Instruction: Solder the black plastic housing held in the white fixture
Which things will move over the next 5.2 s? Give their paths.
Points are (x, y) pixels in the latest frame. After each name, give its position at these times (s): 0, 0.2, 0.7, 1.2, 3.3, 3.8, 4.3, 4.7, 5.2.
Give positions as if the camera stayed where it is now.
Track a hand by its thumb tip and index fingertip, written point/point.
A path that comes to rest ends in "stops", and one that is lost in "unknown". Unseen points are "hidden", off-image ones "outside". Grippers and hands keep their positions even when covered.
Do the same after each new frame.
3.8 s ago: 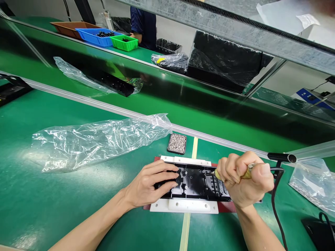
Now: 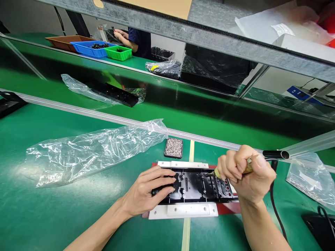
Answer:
yellow-handled soldering iron: (245, 167) (258, 168) (237, 188) (213, 189) hidden hidden (207, 195) (205, 195) (205, 190)
right hand: (256, 153)/(245, 174) (280, 147)/(261, 173) (258, 161)/(239, 190) (223, 168)/(212, 193) unknown

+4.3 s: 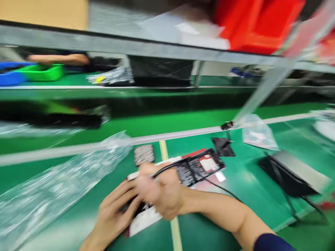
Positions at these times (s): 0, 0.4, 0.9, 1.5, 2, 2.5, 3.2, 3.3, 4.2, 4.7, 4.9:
yellow-handled soldering iron: (149, 188) (145, 189) (144, 185) (146, 182) (144, 185) (143, 186) (142, 186) (143, 186) (144, 186) (145, 185) (147, 185)
right hand: (130, 182)/(147, 193) (139, 171)/(149, 193) (138, 165)/(151, 187) (140, 164)/(154, 184) (137, 167)/(152, 187) (137, 169)/(151, 189) (137, 169)/(150, 190) (137, 169)/(150, 189) (139, 170)/(154, 188) (148, 167)/(144, 181) (148, 167)/(148, 184)

